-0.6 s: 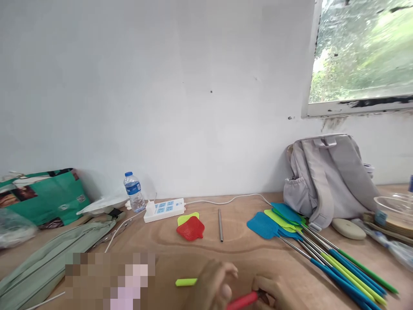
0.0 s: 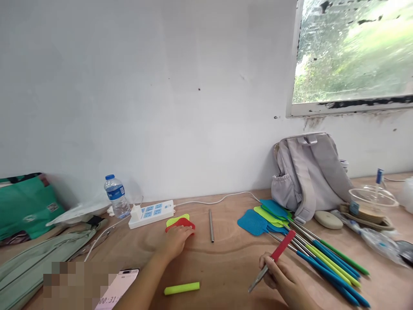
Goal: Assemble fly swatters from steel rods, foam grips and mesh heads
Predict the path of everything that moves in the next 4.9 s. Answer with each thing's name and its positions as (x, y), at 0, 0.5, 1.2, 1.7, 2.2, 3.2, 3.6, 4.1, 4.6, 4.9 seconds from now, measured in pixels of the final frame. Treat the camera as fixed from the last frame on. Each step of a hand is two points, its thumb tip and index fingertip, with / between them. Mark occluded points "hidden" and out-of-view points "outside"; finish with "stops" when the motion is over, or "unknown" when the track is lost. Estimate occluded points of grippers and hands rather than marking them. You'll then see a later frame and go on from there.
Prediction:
red foam grip: (283, 245) (294, 263) (286, 270) (281, 276) (282, 275) (329, 270) (345, 268) stops
steel rod: (259, 277) (257, 270) (258, 299) (256, 303) (254, 304) (303, 236) stops
red mesh swatter head: (181, 225) (226, 301) outside outside outside (279, 213) stops
lime foam grip: (182, 288) (182, 288) (182, 288) (182, 288) (182, 288) (187, 285) (191, 278) (196, 282) (201, 288) (203, 291)
steel rod: (211, 226) (211, 226) (211, 226) (211, 226) (211, 226) (211, 226) (210, 226) (230, 251) (239, 273) (240, 270)
left hand: (181, 236)/(196, 233) (228, 283)/(227, 279) outside outside outside (186, 286)/(193, 282) (194, 278)/(200, 277) (199, 279)/(205, 281) (204, 289)/(211, 287) (207, 291)/(214, 287)
right hand: (266, 258)/(260, 272) (289, 246)/(273, 270) (270, 265)/(265, 280) (264, 266)/(264, 288) (275, 271)/(278, 268) (303, 264)/(299, 258) (217, 244)/(204, 243) (221, 265)/(216, 269) (226, 280)/(218, 277) (226, 286)/(220, 285)

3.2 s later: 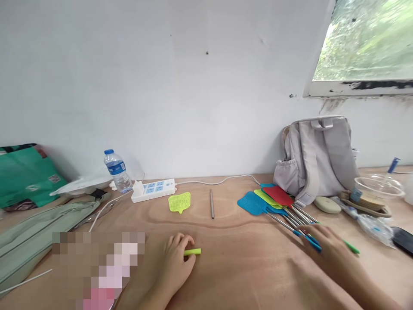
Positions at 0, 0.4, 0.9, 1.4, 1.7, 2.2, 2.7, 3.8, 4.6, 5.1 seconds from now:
red foam grip: (319, 246) (334, 245) stops
lime foam grip: (188, 252) (192, 248) (197, 251) (201, 256) (204, 259) (222, 263) (213, 256) (217, 265) (219, 258) (217, 233)
steel rod: (212, 204) (211, 204) (230, 227) (238, 246) (239, 244) (242, 246) (233, 244) (227, 251) (230, 239) (235, 231)
left hand: (187, 254)/(194, 250) (195, 248)/(200, 247) (200, 249)/(205, 251) (205, 257)/(211, 256) (208, 259)/(214, 256) (222, 266)/(230, 262) (215, 257)/(220, 254) (216, 266)/(217, 268) (216, 258)/(221, 261) (188, 208)/(186, 199)
right hand: (299, 241)/(295, 236) (217, 220)/(204, 219) (220, 238)/(215, 241) (225, 251)/(217, 248) (225, 256)/(219, 254) (229, 268)/(218, 255) (235, 250)/(230, 247) (227, 262)/(225, 258) (225, 255)/(223, 252) (232, 238)/(229, 233)

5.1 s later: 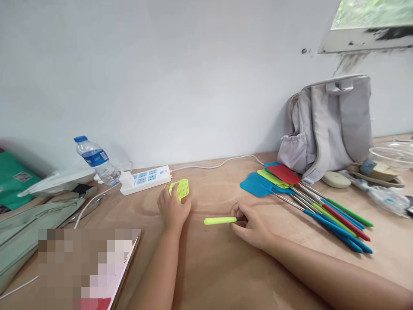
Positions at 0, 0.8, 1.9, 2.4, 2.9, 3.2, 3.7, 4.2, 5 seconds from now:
lime foam grip: (220, 220) (305, 210) (307, 224) (311, 226) (318, 236) (324, 239) (312, 226) (308, 224) (307, 222)
steel rod: (241, 219) (265, 223) (259, 220) (264, 227) (265, 231) (267, 233) (263, 220) (266, 228) (264, 223)
lime mesh swatter head: (179, 189) (219, 215) (221, 220) (224, 230) (224, 229) (225, 228) (222, 222) (224, 226) (219, 235)
left hand: (185, 196)/(182, 187) (228, 234)/(227, 213) (226, 229)/(228, 224) (233, 239)/(231, 235) (227, 237)/(228, 231) (227, 238)/(230, 230) (219, 224)/(220, 218) (220, 215)/(206, 210) (222, 214)/(211, 210)
right hand: (237, 225)/(235, 220) (273, 213)/(275, 218) (279, 216)/(274, 219) (285, 221)/(282, 226) (289, 231)/(286, 232) (293, 236)/(290, 236) (285, 220)/(282, 221) (287, 219)/(285, 225) (285, 218)/(282, 222)

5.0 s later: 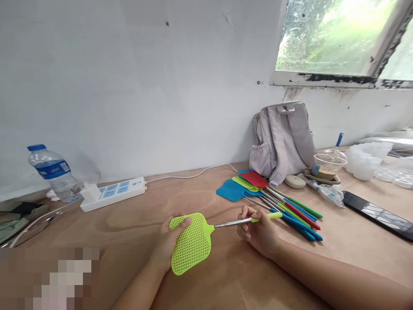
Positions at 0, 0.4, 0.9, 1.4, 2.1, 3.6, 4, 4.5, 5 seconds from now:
lime foam grip: (267, 217) (272, 220) (270, 220) (277, 233) (272, 231) hidden (293, 219) stops
steel rod: (233, 223) (233, 225) (233, 228) (237, 245) (233, 245) (265, 198) (263, 201) stops
lime mesh swatter head: (190, 243) (188, 242) (187, 247) (189, 267) (177, 269) (238, 184) stops
left hand: (193, 219)/(184, 218) (193, 219)/(184, 219) (195, 220)/(183, 222) (195, 232)/(182, 236) (194, 238)/(178, 244) (148, 234)/(145, 241) (187, 262)/(186, 269) (190, 265)/(192, 271) (190, 264)/(188, 275)
right hand: (250, 216)/(248, 220) (252, 221)/(249, 224) (250, 219)/(247, 224) (251, 231)/(247, 239) (250, 233)/(248, 245) (278, 203)/(272, 201) (251, 240)/(247, 241) (207, 258)/(208, 262) (213, 258)/(213, 260)

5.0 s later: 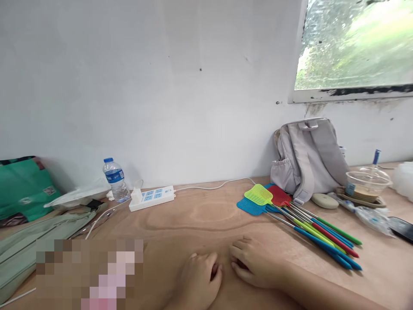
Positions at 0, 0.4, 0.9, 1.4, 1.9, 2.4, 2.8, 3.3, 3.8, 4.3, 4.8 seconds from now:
blue foam grip: (323, 248) (297, 228) (304, 253) (229, 265) (233, 260) (243, 269) (217, 248) (195, 230) (200, 253) stops
steel rod: (280, 220) (279, 219) (274, 210) (245, 230) (254, 241) (259, 243) (263, 233) (251, 249) (250, 248) (251, 249) (254, 252)
blue mesh swatter head: (250, 206) (251, 206) (252, 177) (263, 201) (279, 216) (278, 207) (288, 195) (252, 198) (252, 199) (250, 199) (238, 197)
left hand: (216, 266)/(215, 276) (217, 265)/(216, 277) (221, 263)/(220, 268) (224, 267)/(231, 259) (226, 268)/(229, 268) (243, 268)/(237, 295) unknown
right hand: (237, 264)/(238, 266) (283, 224)/(286, 229) (277, 218)/(280, 225) (237, 238)/(238, 241) (248, 222)/(257, 241) (255, 228)/(262, 246) (269, 209)/(274, 224) (248, 220)/(252, 228) (247, 222)/(250, 228) (248, 221)/(249, 227) (244, 216)/(241, 224)

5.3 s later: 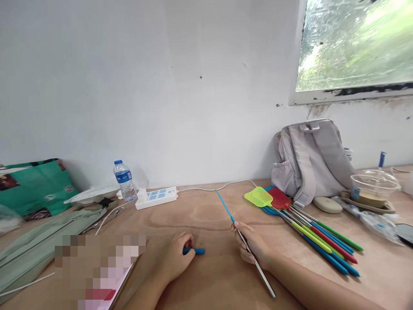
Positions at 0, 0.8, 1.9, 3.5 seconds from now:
steel rod: (255, 261) (255, 265) (257, 269) (240, 214)
blue mesh swatter head: (224, 205) (217, 211) (212, 217) (111, 199)
left hand: (187, 252)/(190, 251) (185, 257)/(189, 254) (190, 226)/(194, 225) (122, 191)/(110, 200)
right hand: (234, 222)/(233, 230) (229, 228)/(231, 235) (226, 234)/(232, 240) (240, 214)/(244, 225)

